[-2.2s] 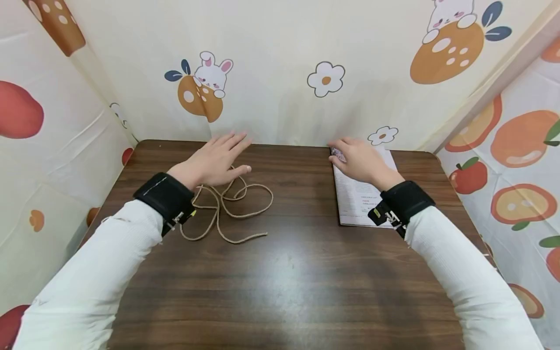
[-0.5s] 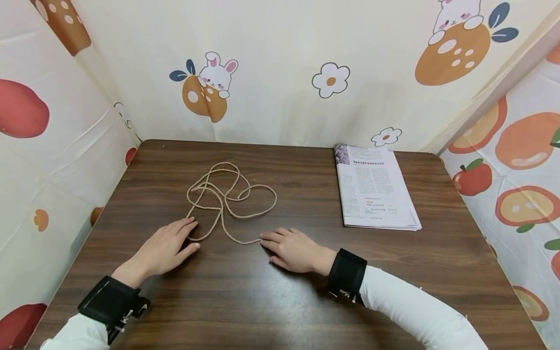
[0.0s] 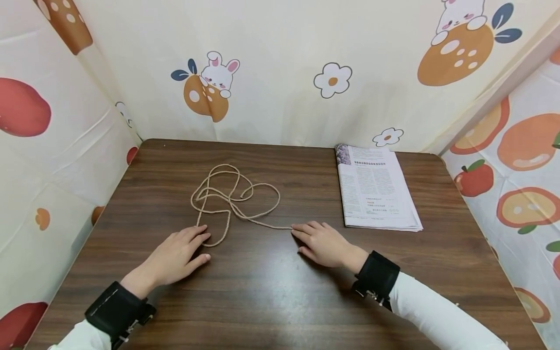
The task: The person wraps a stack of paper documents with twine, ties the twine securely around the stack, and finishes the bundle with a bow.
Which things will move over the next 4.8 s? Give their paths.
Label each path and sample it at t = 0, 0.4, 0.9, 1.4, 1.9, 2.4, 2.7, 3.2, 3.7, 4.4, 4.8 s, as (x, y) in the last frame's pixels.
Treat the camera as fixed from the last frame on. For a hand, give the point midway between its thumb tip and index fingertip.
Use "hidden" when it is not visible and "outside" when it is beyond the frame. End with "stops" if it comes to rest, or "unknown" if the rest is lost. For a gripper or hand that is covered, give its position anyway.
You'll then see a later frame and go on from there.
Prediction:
tan twine: (230, 200) (236, 203) (245, 209) (256, 216) (264, 218) (263, 222) (263, 223) (264, 231) (269, 232) (272, 229) (273, 229)
left hand: (208, 247) (232, 263) (258, 274) (286, 277) (284, 266) (251, 260) (239, 257) (227, 252) (219, 245) (201, 245) (237, 252)
right hand: (294, 242) (305, 236) (312, 231) (312, 234) (303, 256) (302, 265) (316, 262) (338, 258) (355, 256) (369, 255) (335, 256)

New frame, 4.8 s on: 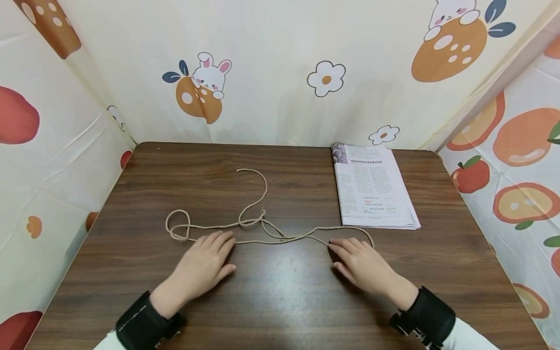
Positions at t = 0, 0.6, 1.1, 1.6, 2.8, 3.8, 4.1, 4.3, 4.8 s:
tan twine: (268, 231) (271, 232) (280, 232) (280, 233) (277, 235) (285, 241) stops
left hand: (233, 255) (244, 262) (220, 260) (217, 260) (232, 247) (191, 239) (191, 235) (199, 240) (225, 268)
right hand: (332, 256) (336, 259) (366, 258) (385, 253) (319, 262) (391, 256) (403, 255) (394, 259) (369, 257)

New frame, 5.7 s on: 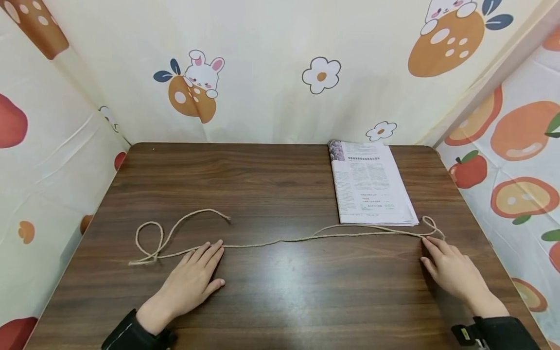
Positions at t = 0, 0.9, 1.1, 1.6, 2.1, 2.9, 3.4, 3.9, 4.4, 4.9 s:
tan twine: (285, 240) (287, 239) (287, 239) (295, 243) (296, 243) (299, 240) (300, 241) (301, 239) (301, 237) (301, 228)
left hand: (222, 268) (233, 269) (235, 270) (238, 267) unknown
right hand: (426, 251) (398, 240) (388, 241) (415, 247) (437, 247) (400, 249) (420, 243) (395, 253) (391, 249) (389, 239)

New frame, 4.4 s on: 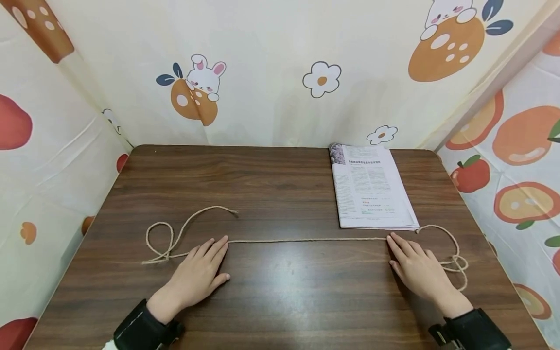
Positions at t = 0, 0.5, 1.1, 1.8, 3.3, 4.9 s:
tan twine: (301, 240) (300, 231) (299, 230) (299, 230) (259, 252) (259, 252)
left hand: (227, 264) (228, 252) (217, 241) (188, 234) (286, 202) (339, 197)
right hand: (391, 253) (389, 243) (388, 242) (388, 245) (395, 197) (410, 195)

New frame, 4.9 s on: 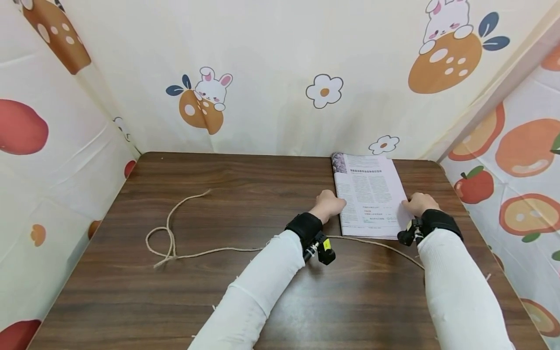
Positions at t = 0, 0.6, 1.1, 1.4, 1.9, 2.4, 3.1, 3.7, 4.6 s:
stack of printed paper documents: (371, 195) (372, 196) (373, 196) (373, 196) (376, 196) (375, 197) (345, 200) (309, 231) (292, 250)
left hand: (340, 204) (346, 205) (347, 206) (346, 207) (350, 205) (346, 202) (312, 208) (272, 245) (252, 264)
right hand: (412, 203) (409, 209) (407, 207) (405, 205) (406, 204) (405, 200) (380, 206) (348, 238) (328, 257)

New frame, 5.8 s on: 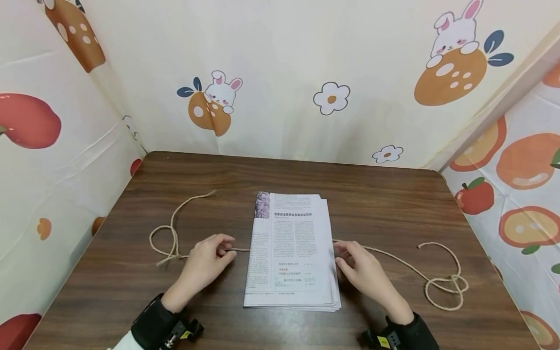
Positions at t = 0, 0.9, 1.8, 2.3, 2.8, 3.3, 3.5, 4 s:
tan twine: (242, 250) (236, 249) (238, 249) (238, 251) (239, 253) (287, 217) (299, 224) (306, 233)
left hand: (232, 249) (178, 214) (173, 213) (198, 204) (237, 206) (276, 217) (288, 223) (301, 233)
right hand: (337, 254) (341, 263) (333, 272) (331, 269) (323, 255) (310, 237) stops

